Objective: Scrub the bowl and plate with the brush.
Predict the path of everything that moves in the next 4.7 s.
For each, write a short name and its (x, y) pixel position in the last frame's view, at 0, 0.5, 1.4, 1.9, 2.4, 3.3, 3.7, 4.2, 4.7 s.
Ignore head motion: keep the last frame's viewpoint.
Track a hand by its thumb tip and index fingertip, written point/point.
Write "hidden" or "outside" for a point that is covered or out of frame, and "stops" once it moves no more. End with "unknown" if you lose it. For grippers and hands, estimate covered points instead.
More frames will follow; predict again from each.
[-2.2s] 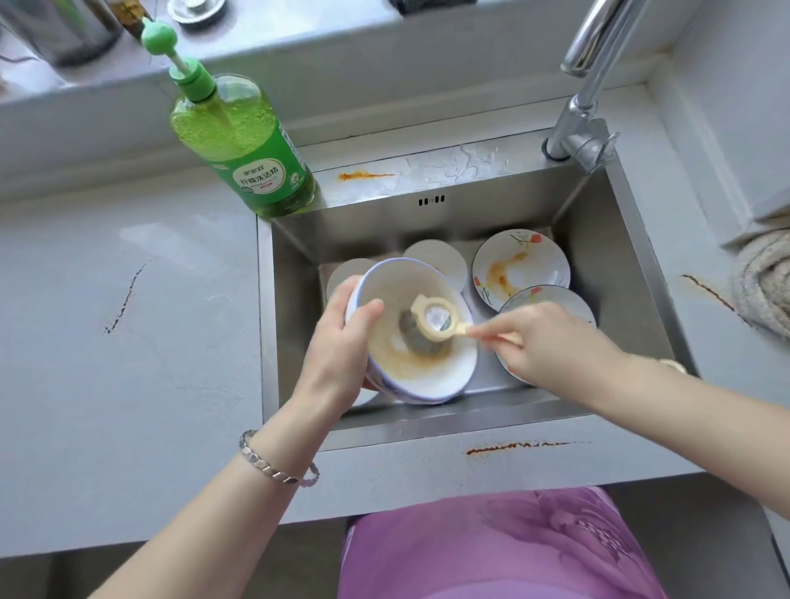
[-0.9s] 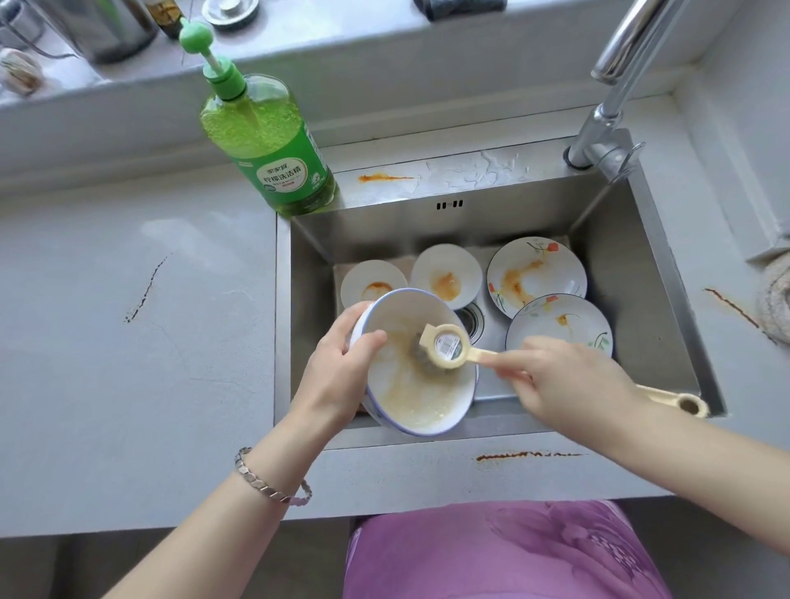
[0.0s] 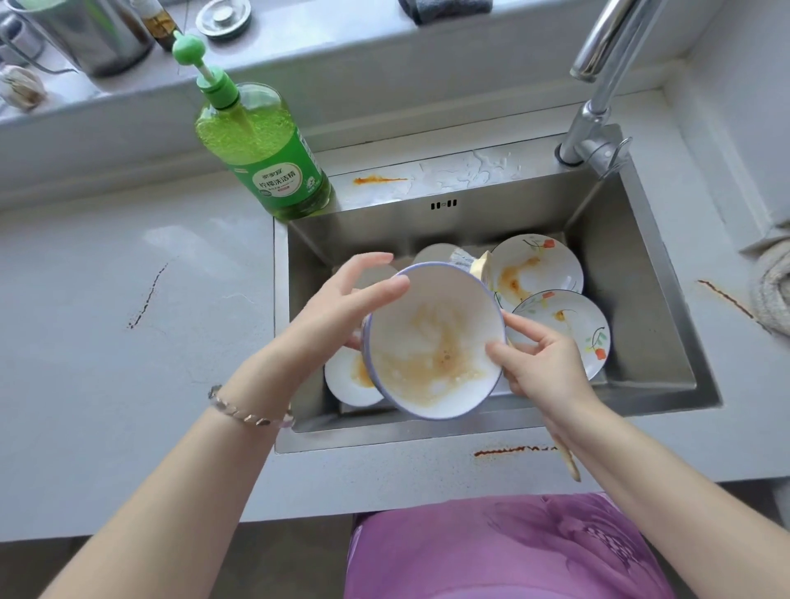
long-handled cream dish brush: (475, 266) (477, 261) (394, 371) (393, 375) (415, 387) (436, 316) (406, 308) (442, 299) (424, 299)
white bowl with blue rim: (434, 341) (404, 299) (392, 333) (401, 352) (406, 357) (422, 364) (429, 332) (436, 332) (442, 344)
left hand: (405, 281)/(407, 258) (358, 313)/(335, 272) (350, 321)/(355, 281) (372, 328)/(381, 294) (379, 328)/(388, 298) (388, 333)/(398, 310) (385, 311)/(396, 286) (381, 311)/(391, 283) (391, 319)/(406, 295)
right hand: (486, 344)/(485, 304) (467, 326)/(480, 294) (437, 379)/(410, 373) (439, 390)/(406, 388) (465, 409)/(424, 392) (486, 344)/(450, 311) (435, 348)/(406, 322) (461, 335)/(440, 309) (451, 343)/(426, 317)

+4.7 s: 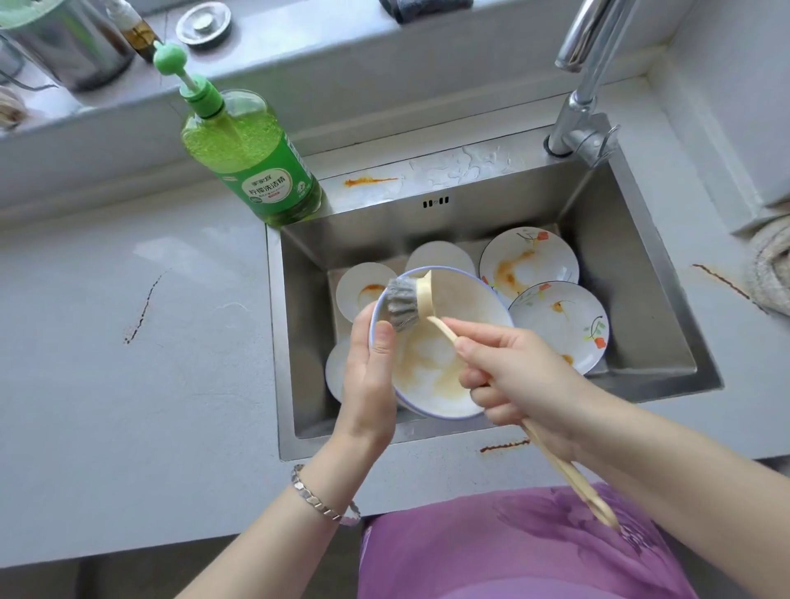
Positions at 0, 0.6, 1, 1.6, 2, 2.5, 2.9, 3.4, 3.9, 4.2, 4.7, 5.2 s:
long-handled cream dish brush: (421, 298) (459, 320) (495, 312) (511, 302) (472, 321) (481, 301) (481, 307) (480, 300) (515, 233) (475, 267) (449, 289) (483, 316)
white bowl with blue rim: (442, 342) (431, 359) (435, 366) (458, 350) (430, 355) (422, 356) (426, 354) (415, 338) (431, 354) (454, 360) (452, 378) (424, 372)
left hand: (389, 320)/(403, 295) (391, 320)/(400, 310) (395, 343)/(395, 324) (500, 405)/(495, 398) (443, 377)/(432, 350) (424, 395)/(419, 364) (423, 395)/(420, 365) (412, 375)/(409, 344) (413, 410)/(406, 372) (431, 433)/(427, 388) (460, 394)/(446, 372) (425, 392)/(419, 370)
right hand: (451, 340)/(425, 316) (498, 345)/(466, 323) (499, 350)/(491, 332) (485, 344)/(502, 316) (516, 351)/(482, 326) (519, 326)/(488, 303) (525, 344)/(491, 319) (511, 346)/(486, 313) (518, 358)/(515, 264) (489, 395)/(478, 293) (482, 409)/(466, 294) (522, 348)/(494, 325)

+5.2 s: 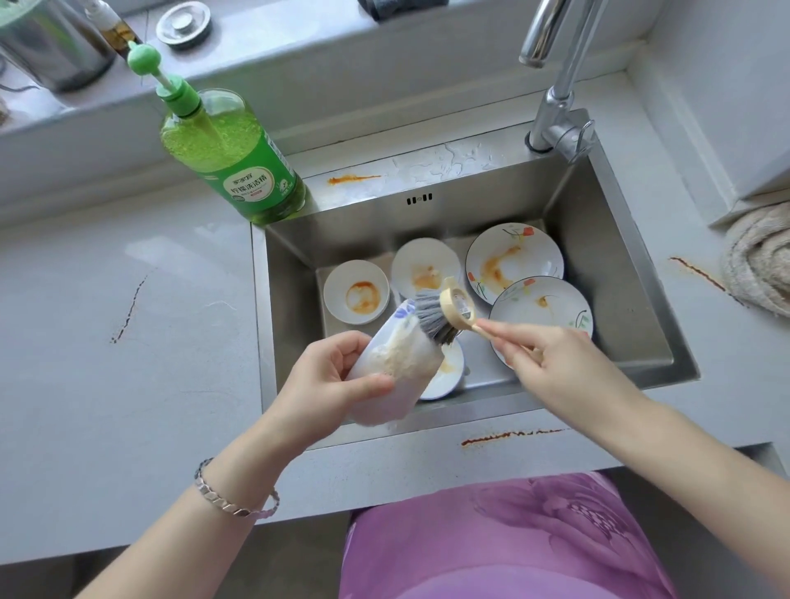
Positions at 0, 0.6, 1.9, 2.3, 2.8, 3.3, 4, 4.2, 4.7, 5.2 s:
long-handled cream dish brush: (454, 309) (452, 314) (473, 311) (455, 300) (448, 272) (420, 322) (403, 319) (426, 293) (447, 300) (430, 315)
white bowl with blue rim: (395, 364) (395, 369) (389, 346) (380, 349) (381, 347) (351, 305) (336, 272) (346, 269) (364, 258) (373, 372)
left hand: (395, 384)/(391, 363) (389, 401)/(386, 382) (368, 394)/(367, 352) (366, 381)/(370, 343) (365, 375)/(370, 335) (337, 282)/(326, 282) (332, 260)/(322, 257) (342, 260)/(328, 257) (353, 251)/(345, 247) (372, 380)/(358, 358)
right hand: (492, 340)/(464, 318) (493, 344)/(463, 325) (510, 341)/(483, 328) (492, 333)/(468, 325) (487, 306)/(460, 286) (444, 354)/(420, 333) (436, 367)/(412, 335) (448, 339)/(430, 306) (468, 335)/(451, 313) (467, 340)/(441, 321)

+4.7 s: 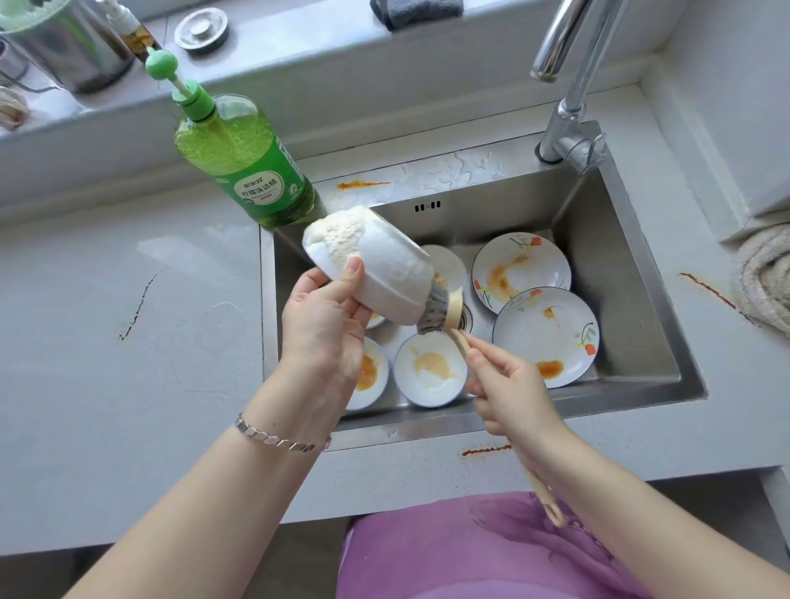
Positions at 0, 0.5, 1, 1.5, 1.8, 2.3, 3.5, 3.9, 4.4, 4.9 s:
long-handled cream dish brush: (452, 310) (434, 324) (452, 325) (446, 355) (512, 334) (512, 321) (523, 271) (523, 234) (494, 218) (419, 317)
white bowl with blue rim: (370, 264) (374, 379) (386, 368) (384, 346) (426, 346) (426, 364) (431, 385) stops
white bowl with blue rim: (442, 269) (442, 269) (442, 269) (442, 269) (442, 269) (442, 269) (440, 180) (473, 221) (408, 309) (367, 322)
left hand: (359, 260)/(351, 255) (373, 388)/(361, 365) (370, 354)/(365, 348) (370, 324)/(370, 321) (427, 351)/(414, 343) (425, 385)/(424, 379) (410, 303)/(407, 276) (416, 309)/(432, 273) (384, 290)/(382, 272) (355, 299)/(363, 272)
right hand: (471, 346)/(455, 323) (470, 352)/(445, 331) (472, 361)/(456, 340) (470, 399)/(449, 374) (529, 367)/(515, 348) (527, 347)/(516, 332) (532, 300)/(524, 281) (515, 292)/(522, 262) (522, 267)/(500, 237) (465, 324)/(425, 306)

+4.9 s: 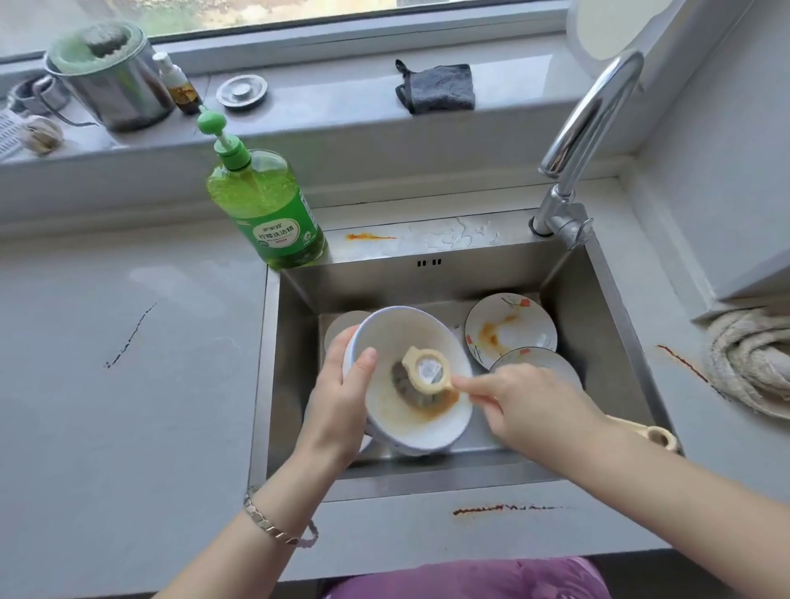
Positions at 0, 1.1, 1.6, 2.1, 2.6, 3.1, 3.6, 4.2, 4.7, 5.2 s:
long-handled cream dish brush: (427, 371) (396, 384) (401, 406) (392, 410) (440, 347) (449, 313) (470, 295) (399, 415) (383, 425) (422, 401)
white bowl with blue rim: (409, 378) (414, 414) (376, 389) (380, 377) (381, 390) (423, 406) (393, 333) (384, 380) (392, 407) (384, 415)
left hand: (373, 349)/(380, 324) (387, 380)/(399, 356) (353, 365)/(366, 327) (355, 353)/(369, 321) (355, 357)/(373, 335) (416, 335)/(417, 334) (346, 337)/(322, 309) (355, 357)/(355, 315) (367, 366)/(375, 340) (362, 374)/(367, 346)
right hand: (471, 381)/(433, 361) (436, 388)/(400, 367) (437, 413)/(408, 406) (437, 409)/(398, 397) (485, 377)/(453, 352) (468, 379)/(456, 339) (470, 332)/(462, 311) (431, 426)/(397, 416) (421, 447)/(384, 439) (464, 410)/(422, 391)

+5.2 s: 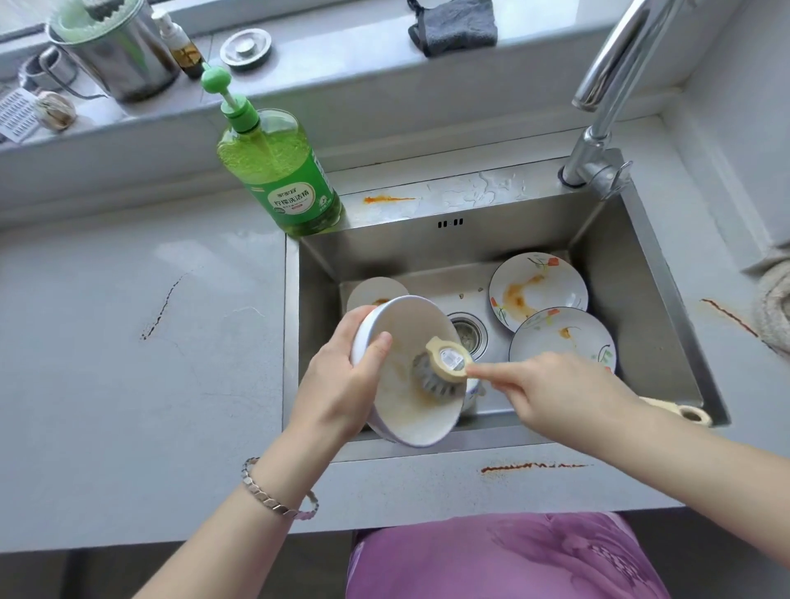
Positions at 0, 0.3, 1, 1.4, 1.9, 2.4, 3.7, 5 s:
long-handled cream dish brush: (448, 361) (429, 391) (494, 290) (472, 302) (510, 252) (398, 373) (448, 361) (509, 339)
white bowl with blue rim: (410, 371) (412, 360) (419, 390) (450, 394) (405, 316) (402, 337) (409, 362) (467, 395)
left hand: (385, 335)/(389, 307) (385, 323)/(386, 303) (395, 347)/(405, 326) (439, 337)/(436, 315) (366, 333)/(345, 285) (358, 342)/(364, 286) (366, 351)/(384, 308) (446, 374)/(432, 337)
right hand: (492, 369)/(448, 350) (472, 430)/(428, 404) (508, 333)/(500, 295) (486, 357)/(475, 324) (517, 291)/(513, 260) (443, 392)/(407, 382) (538, 440)/(479, 391) (501, 375)/(492, 364)

